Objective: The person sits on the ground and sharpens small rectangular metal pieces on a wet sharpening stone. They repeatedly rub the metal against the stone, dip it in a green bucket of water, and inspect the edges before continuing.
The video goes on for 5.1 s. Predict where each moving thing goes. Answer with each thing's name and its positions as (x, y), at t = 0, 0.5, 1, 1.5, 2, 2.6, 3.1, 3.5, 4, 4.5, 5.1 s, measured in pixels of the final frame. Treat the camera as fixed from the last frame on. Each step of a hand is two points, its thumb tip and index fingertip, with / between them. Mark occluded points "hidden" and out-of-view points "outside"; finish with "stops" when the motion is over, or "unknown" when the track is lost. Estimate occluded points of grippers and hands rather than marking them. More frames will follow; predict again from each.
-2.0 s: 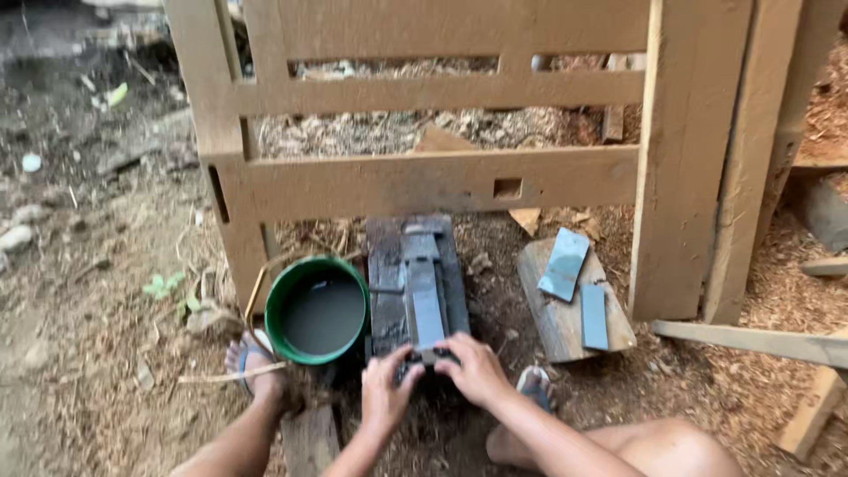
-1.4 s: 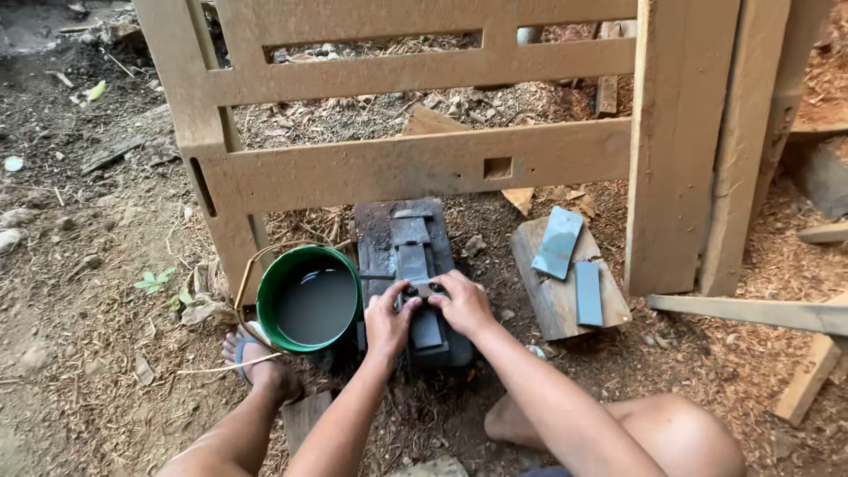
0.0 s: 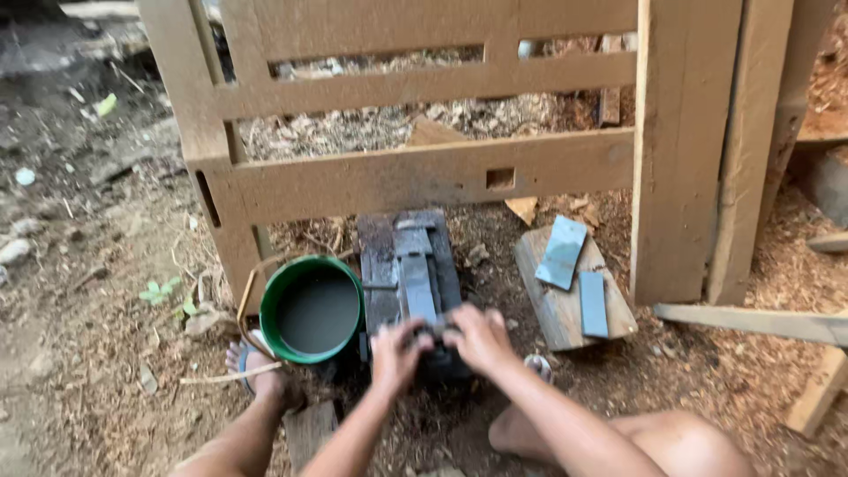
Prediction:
dark metal blade-sharpening jig with knobs: (435, 333) (428, 300) (435, 342) (428, 345) (413, 310) (412, 343) (437, 372) (415, 368) (405, 365) (404, 373) (367, 325)
left hand: (428, 336)/(419, 313) (424, 332)/(414, 312) (427, 350)/(417, 328) (420, 345)/(406, 322) (410, 338)/(395, 322) (405, 372)/(391, 347) (424, 392)/(396, 363) (447, 414)/(402, 327) (410, 414)/(408, 332) (408, 414)/(412, 340) (375, 337)/(369, 313)
right hand: (444, 334)/(446, 318) (442, 327)/(445, 313) (439, 344)/(445, 323) (431, 342)/(434, 323) (422, 333)/(427, 318) (432, 366)/(438, 321) (445, 381)/(447, 350) (424, 397)/(431, 362) (424, 387)/(407, 362) (427, 385)/(412, 362) (429, 371)/(425, 336)

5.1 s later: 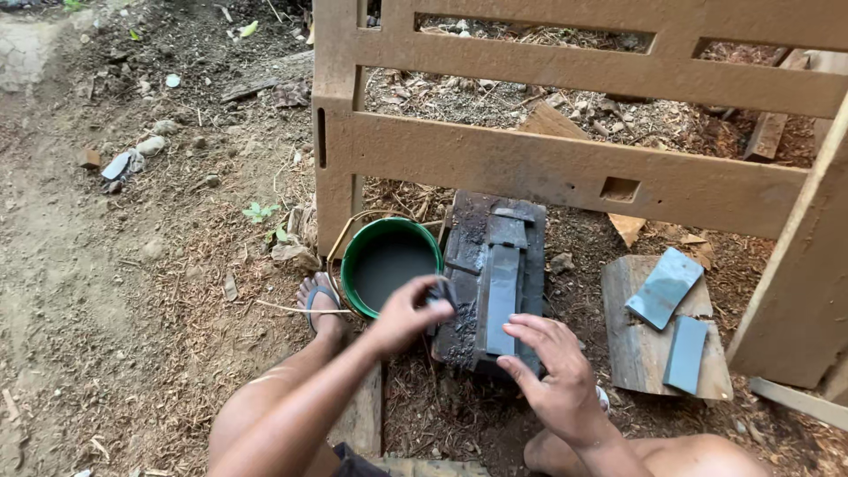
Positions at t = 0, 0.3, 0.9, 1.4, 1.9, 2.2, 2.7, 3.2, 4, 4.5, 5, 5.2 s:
dark metal blade-sharpening jig with knobs: (441, 297) (388, 264) (387, 257) (415, 252) (508, 287) (511, 291) (511, 289) (486, 296) (500, 317) (499, 318) (491, 333) (492, 334)
left hand: (449, 312)/(444, 284) (404, 279)/(381, 272) (400, 272)/(376, 270) (429, 264)/(413, 262) (518, 323)/(490, 256) (534, 335)/(507, 255) (540, 325)/(506, 254) (491, 318)/(492, 280) (486, 341)/(507, 290) (487, 347)/(510, 293) (500, 361)/(512, 304) (501, 365)/(515, 308)
right hand: (504, 365)/(509, 329) (518, 365)/(522, 336) (518, 367)/(520, 343) (492, 340)/(489, 316) (485, 314)/(475, 308) (499, 301)/(491, 290) (490, 302)/(480, 297) (506, 318)/(518, 315) (503, 344)/(511, 312) (502, 347)/(513, 316) (507, 357)/(515, 317) (499, 354)/(507, 314)

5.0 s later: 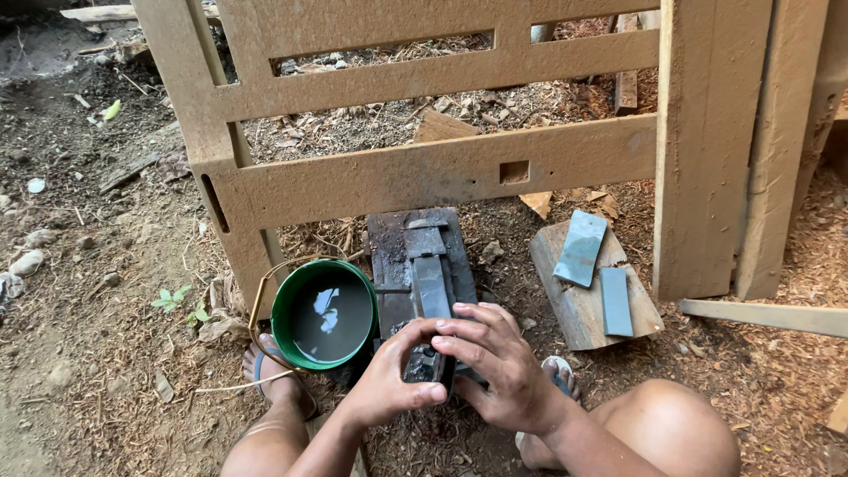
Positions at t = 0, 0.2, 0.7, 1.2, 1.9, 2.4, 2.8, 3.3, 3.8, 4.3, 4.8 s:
dark metal blade-sharpening jig with knobs: (428, 367) (429, 368) (421, 369) (402, 326) (418, 321) (427, 365) (399, 356) (280, 320) (212, 346) (195, 359) (185, 371)
wide blue-green sharpening stone: (580, 248) (580, 248) (580, 248) (580, 248) (580, 248) (580, 248) (605, 254) (511, 225) hidden hidden hidden
left hand: (440, 394)/(447, 327) (443, 398)/(450, 330) (436, 401)/(438, 332) (426, 338)/(390, 308) (398, 325)/(402, 324) (423, 341)/(444, 351) (393, 338)/(407, 339) (264, 305)/(288, 295) (191, 334)/(217, 313) (174, 345)/(206, 326) (166, 358)/(194, 340)
right hand: (451, 384)/(440, 346) (442, 384)/(432, 346) (457, 380)/(446, 346) (456, 353)/(456, 305) (439, 349)/(446, 314) (476, 312)/(477, 288) (564, 280)/(612, 250) (519, 254)/(529, 237) (344, 325)/(366, 295) (285, 315)/(304, 316) (331, 321)/(355, 320)

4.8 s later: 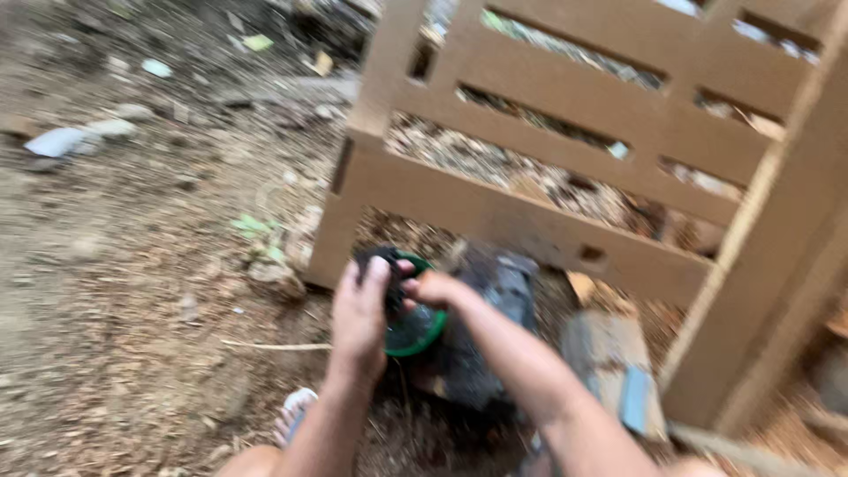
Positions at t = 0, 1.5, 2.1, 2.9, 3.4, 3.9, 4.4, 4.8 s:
dark metal blade-sharpening jig with knobs: (380, 278) (523, 348) (546, 341) (530, 346) (535, 335) (524, 338) (517, 335) (513, 336)
left hand: (379, 261)/(391, 256) (523, 364)/(515, 335) (552, 358)/(552, 335) (534, 359)/(536, 339) (527, 313)/(530, 318) (501, 311)/(518, 319) (496, 304)/(511, 320) (505, 297)/(517, 319)
right hand: (404, 293)/(421, 301) (550, 336)/(563, 347) (559, 331)/(572, 342) (588, 340)/(575, 336) (556, 339)/(559, 341) (537, 339)/(549, 349) (538, 346)/(549, 354) (555, 351)/(542, 329)

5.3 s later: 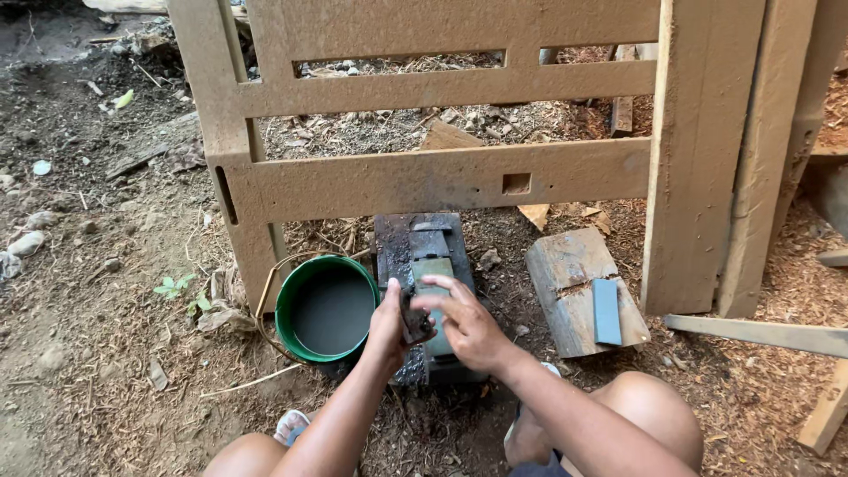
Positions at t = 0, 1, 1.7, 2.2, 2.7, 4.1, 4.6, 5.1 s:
dark metal blade-sharpening jig with knobs: (415, 319) (407, 320) (362, 306) (356, 313) (360, 317) (357, 313) stops
small rectangular metal blade: hidden (424, 322) (426, 305) hidden hidden hidden hidden hidden
left hand: (391, 285)/(413, 296) (406, 309)/(401, 294) (363, 293)/(356, 280) (355, 299)/(346, 283) (362, 302)/(356, 286) stops
right hand: (443, 329)/(411, 304) (436, 349)/(420, 293) (410, 315)/(437, 299) (398, 333)/(419, 293) (392, 340)/(406, 301) (401, 340)/(418, 298) (403, 343)/(420, 299) (401, 336)/(417, 290)

